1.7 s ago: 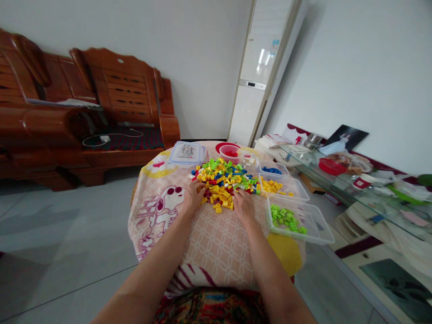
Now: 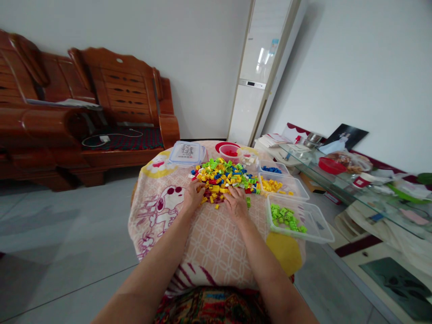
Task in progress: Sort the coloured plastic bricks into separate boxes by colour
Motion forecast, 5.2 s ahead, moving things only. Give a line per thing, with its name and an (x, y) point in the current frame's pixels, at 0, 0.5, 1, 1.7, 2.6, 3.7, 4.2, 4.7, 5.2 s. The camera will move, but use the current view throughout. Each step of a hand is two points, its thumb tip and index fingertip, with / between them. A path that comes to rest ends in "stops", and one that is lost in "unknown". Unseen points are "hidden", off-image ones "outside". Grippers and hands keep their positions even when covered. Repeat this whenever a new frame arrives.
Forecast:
right hand: (225, 201)/(222, 196) (248, 196)/(243, 191) (243, 198)/(238, 196) (243, 196)/(239, 193) (239, 197)/(236, 199) (232, 199)/(229, 195) (249, 194)/(250, 183) (236, 196)/(234, 189) (233, 199)/(229, 197)

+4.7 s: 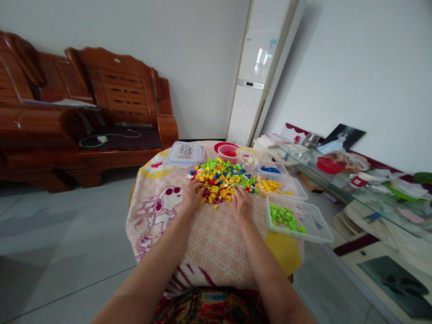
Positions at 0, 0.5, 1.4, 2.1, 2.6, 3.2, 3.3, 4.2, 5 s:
right hand: (235, 196)/(233, 189) (232, 199)/(228, 197) (250, 191)/(257, 181) (225, 199)/(223, 190) (221, 202)/(219, 197) (250, 191)/(256, 181) (253, 192)/(258, 182) (245, 200)/(239, 193) (243, 199)/(240, 191)

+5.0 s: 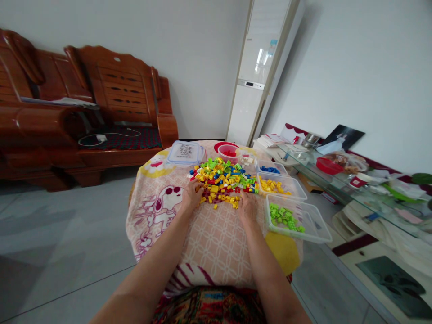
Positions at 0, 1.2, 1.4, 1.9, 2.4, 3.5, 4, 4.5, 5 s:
right hand: (243, 199)/(240, 191) (258, 192)/(264, 184) (247, 195)/(244, 191) (240, 200)/(233, 196) (242, 203)/(235, 202) (233, 200)/(230, 196) (239, 196)/(234, 196) (245, 199)/(239, 192) (243, 200)/(238, 200)

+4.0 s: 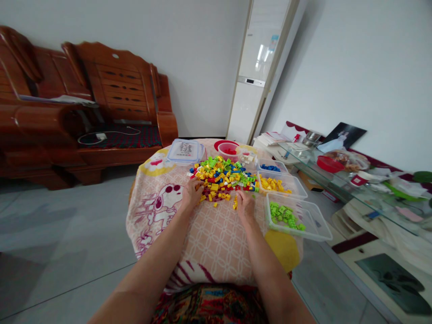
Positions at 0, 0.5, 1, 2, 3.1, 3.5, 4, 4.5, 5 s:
small yellow plastic brick: hidden hidden hidden hidden hidden (231, 194) (257, 183) hidden hidden
right hand: (239, 194)/(234, 194) (245, 197)/(239, 191) (243, 199)/(238, 198) (236, 197)/(235, 196) (230, 195)/(229, 190) (234, 196)/(230, 193) (256, 185)/(262, 179) (248, 194)/(245, 192) (233, 201)/(230, 192)

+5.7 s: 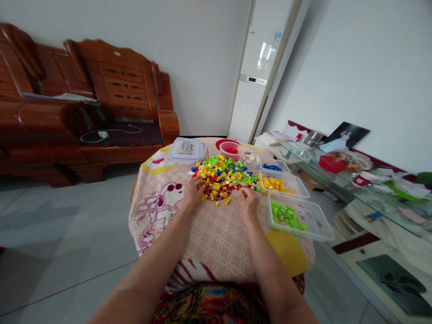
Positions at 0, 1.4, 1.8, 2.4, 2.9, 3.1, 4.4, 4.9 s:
small yellow plastic brick: (227, 201) (258, 182) hidden hidden hidden hidden hidden hidden
right hand: (243, 193)/(240, 190) (257, 188)/(257, 180) (237, 196)/(232, 188) (234, 199)/(229, 200) (238, 204)/(231, 199) (240, 200)/(234, 198) (218, 196)/(217, 194) (224, 194)/(218, 188)

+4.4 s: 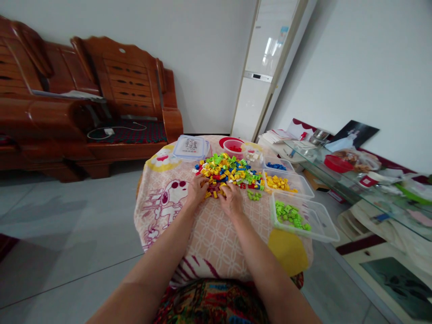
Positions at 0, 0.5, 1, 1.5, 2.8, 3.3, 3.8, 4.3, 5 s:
small yellow plastic brick: hidden (223, 188) (268, 180) hidden hidden hidden hidden hidden hidden
left hand: (206, 183)/(209, 180) (206, 183)/(209, 180) (207, 183)/(209, 180) (204, 183)/(206, 179) (202, 183)/(206, 175) (203, 184)/(204, 180) (225, 189)/(228, 182) (236, 182)/(241, 180) (241, 198)/(242, 198)
right hand: (221, 193)/(220, 192) (227, 192)/(221, 186) (261, 184)/(268, 177) (251, 208)/(246, 204) (250, 200)/(246, 193) (251, 199)/(246, 193) (250, 201)/(246, 194) (252, 202)/(245, 197) (252, 202)/(245, 198)

